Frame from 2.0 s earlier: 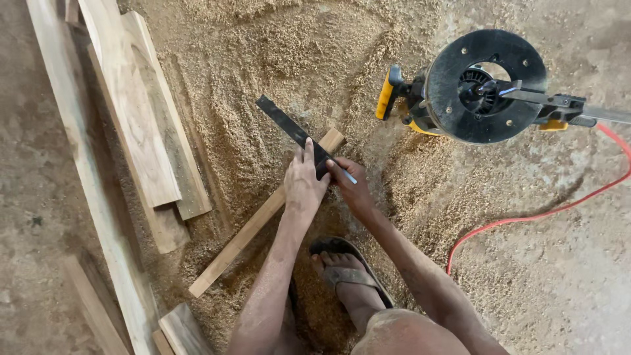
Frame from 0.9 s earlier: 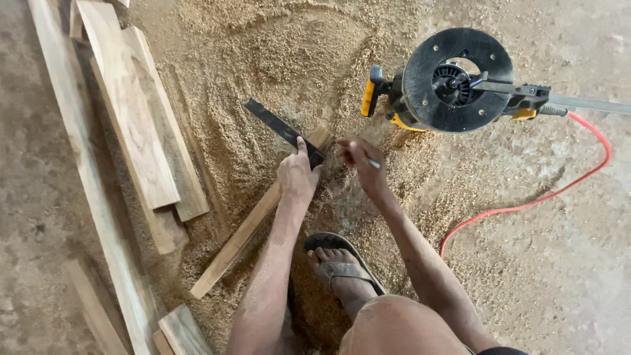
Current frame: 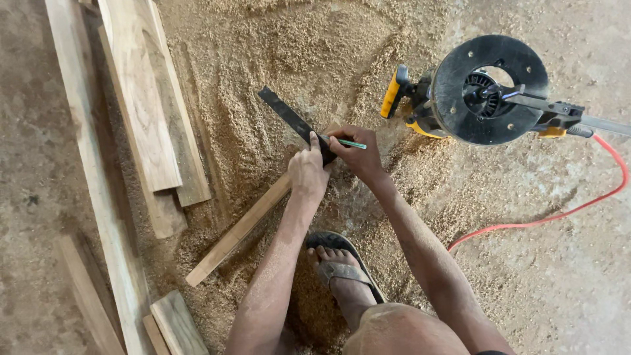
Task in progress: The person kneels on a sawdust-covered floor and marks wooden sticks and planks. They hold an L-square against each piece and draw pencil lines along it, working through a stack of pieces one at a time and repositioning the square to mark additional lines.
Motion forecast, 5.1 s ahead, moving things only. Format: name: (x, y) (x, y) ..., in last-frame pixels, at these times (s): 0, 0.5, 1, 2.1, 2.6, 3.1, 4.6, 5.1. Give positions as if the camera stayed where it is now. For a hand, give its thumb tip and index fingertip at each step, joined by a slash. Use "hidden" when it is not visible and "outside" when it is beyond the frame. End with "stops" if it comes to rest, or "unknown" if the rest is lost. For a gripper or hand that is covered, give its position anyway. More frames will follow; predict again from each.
black L-square: (299, 124) (301, 124) (342, 127) (379, 119) (322, 85) (235, 34) (286, 139) (313, 116)
light blue pencil: (348, 143) (383, 166) (385, 177) hidden hidden hidden hidden (399, 134)
short tan wooden piece: (258, 210) (258, 210) (258, 210) (237, 187) outside outside (178, 336) (178, 336)
pale wooden plank with dark grain: (141, 89) (141, 89) (141, 89) (141, 89) (141, 89) (141, 89) (141, 89) (118, 81)
left hand: (329, 167)/(308, 130) (334, 166)/(311, 132) (274, 125)/(215, 93) (244, 168)/(248, 171) (174, 322)/(157, 321) (205, 329)/(151, 350) (199, 315)/(161, 324) (154, 142)/(106, 139)
right hand: (328, 139)/(326, 135) (365, 143)/(358, 153) (365, 162)/(362, 168) (385, 140)/(388, 139) unknown

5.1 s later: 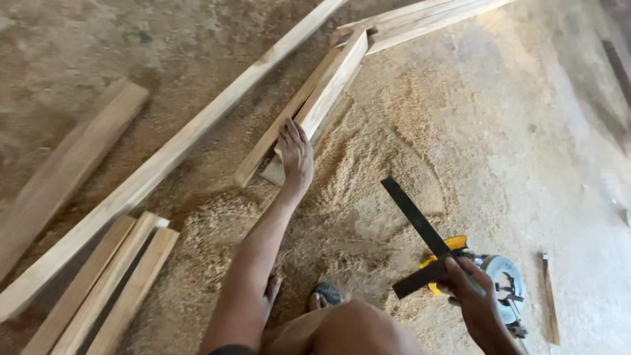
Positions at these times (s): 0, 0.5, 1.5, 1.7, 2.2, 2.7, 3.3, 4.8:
black L-square: (425, 231) (444, 256) (405, 276) (408, 273) (353, 241) (309, 216) (304, 212) (310, 206)
light blue pencil: (474, 284) (477, 333) (417, 338) (417, 341) (360, 299) (310, 269) (310, 263) (337, 253)
pale wooden plank with dark grain: (325, 94) (341, 109) (341, 150) (360, 181) (381, 231) stops
left hand: (306, 138)/(295, 109) (329, 152)/(314, 133) (301, 201)/(296, 182) (308, 222)/(306, 210) (308, 242)/(318, 218) (294, 265)/(311, 222) (295, 256)/(313, 223) (300, 256)/(317, 224)
right hand: (452, 263)/(440, 268) (464, 302)/(455, 297) (413, 316)/(406, 313) (412, 317)/(405, 313) (355, 282)/(346, 280) (300, 253)/(293, 255) (304, 248)/(294, 251) (328, 242)/(326, 238)

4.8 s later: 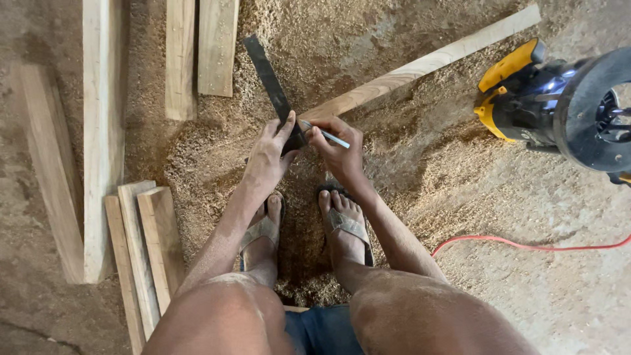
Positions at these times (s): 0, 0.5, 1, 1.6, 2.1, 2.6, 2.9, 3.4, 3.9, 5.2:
black L-square: (275, 94) (276, 93) (276, 94) (277, 94) (275, 100) (300, 88) (305, 84) (301, 83) (303, 84) (304, 79)
light blue pencil: (331, 137) (327, 136) (333, 140) (332, 147) (309, 153) (333, 153) (337, 151) (336, 145) (337, 146) (365, 145)
left hand: (294, 156)/(293, 113) (295, 157)/(294, 113) (295, 156)/(293, 112) (295, 156)/(292, 113) (287, 153)/(288, 110) (306, 150)/(311, 104) (311, 148)/(318, 99) (309, 143)/(314, 97) (312, 144)/(317, 97) (317, 144)/(317, 97)
right hand: (313, 130)/(311, 124) (311, 127)/(310, 125) (317, 131)/(316, 127) (316, 137)/(315, 136) (291, 140)/(285, 151) (313, 135)/(303, 141) (320, 131)/(309, 137) (319, 125)/(309, 132) (320, 128)/(310, 136) (352, 127)/(342, 119)

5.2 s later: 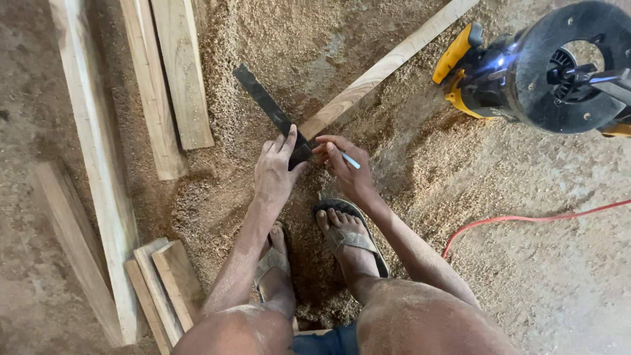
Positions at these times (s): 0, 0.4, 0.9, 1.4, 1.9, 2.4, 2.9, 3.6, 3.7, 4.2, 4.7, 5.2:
black L-square: (275, 111) (275, 111) (275, 112) (277, 111) (275, 111) (277, 112) (278, 111) (278, 116) (283, 133) (280, 155) (297, 108) (292, 105)
light blue pencil: (347, 158) (339, 140) (330, 137) (349, 159) (336, 138) (343, 142) (334, 137) (324, 163) (325, 177) (337, 199) (348, 162) (346, 161)
left hand: (303, 167)/(291, 124) (304, 168)/(291, 125) (305, 168)/(293, 124) (309, 168)/(293, 125) (307, 166)/(293, 124) (309, 167)/(294, 126) (303, 164)/(293, 123) (304, 170)/(289, 123) (292, 186)/(274, 143) (262, 184)/(234, 151) (322, 164)/(300, 111) (319, 166)/(298, 115)
right hand: (329, 144)/(319, 139) (326, 133)/(316, 129) (315, 132)/(311, 132) (333, 151)/(328, 153) (319, 133)/(314, 133) (327, 134)/(320, 135) (316, 131)/(312, 129) (303, 153)/(300, 163) (301, 169)/(301, 178) (312, 191)/(306, 196) (327, 150)/(319, 156) (322, 150)/(316, 159)

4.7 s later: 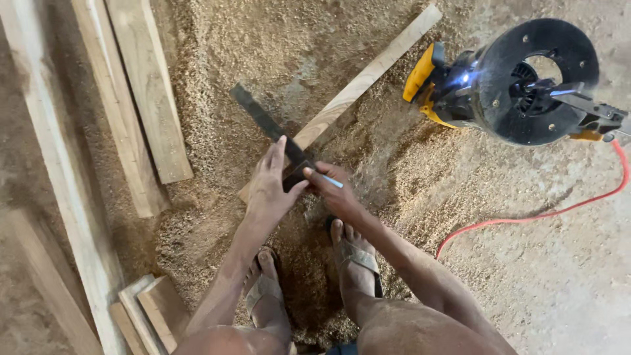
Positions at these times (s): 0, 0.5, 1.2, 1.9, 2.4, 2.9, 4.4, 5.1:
black L-square: (275, 132) (270, 129) (270, 126) (269, 124) (269, 123) (268, 121) (269, 125) (266, 131)
light blue pencil: (331, 180) (329, 180) (325, 171) (331, 153) (329, 150) (343, 157) (322, 172) (320, 177)
pale wooden plank with dark grain: (340, 103) (340, 103) (340, 103) (340, 103) (340, 103) (340, 103) (340, 103) (322, 120)
right hand: (309, 171)/(302, 177) (304, 172)/(299, 180) (302, 160)/(296, 170) (314, 146)/(309, 142) (313, 144)/(310, 143) (325, 152)/(323, 153) (301, 163)/(297, 171) (297, 166)/(293, 175)

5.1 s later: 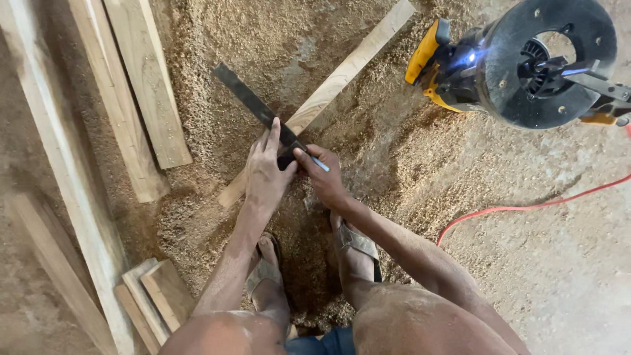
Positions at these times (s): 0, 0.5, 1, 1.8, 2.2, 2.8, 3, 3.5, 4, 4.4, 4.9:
black L-square: (264, 114) (267, 104) (268, 102) (267, 102) (267, 102) (267, 99) (266, 99) (267, 98) (266, 98) (267, 99) (263, 107)
light blue pencil: (319, 163) (324, 155) (325, 154) (327, 150) (328, 151) (334, 130) (329, 125) (348, 136) (328, 120) (343, 135) (326, 156)
left hand: (295, 165)/(271, 117) (300, 158)/(276, 109) (300, 157)/(277, 108) (303, 153)/(277, 106) (303, 152)/(277, 107) (310, 149)/(279, 107) (310, 149)/(280, 107) (314, 150)/(280, 107) (311, 150)/(280, 107) (313, 149)/(281, 108) (299, 157)/(273, 113)
right hand: (296, 151)/(292, 161) (303, 143)/(300, 154) (304, 141)/(298, 149) (305, 138)/(302, 151) (305, 137)/(302, 151) (319, 122)/(312, 121) (311, 120)/(305, 114) (330, 130)/(326, 128) (310, 117)/(304, 112) (327, 126)/(322, 128) (304, 147)/(300, 156)

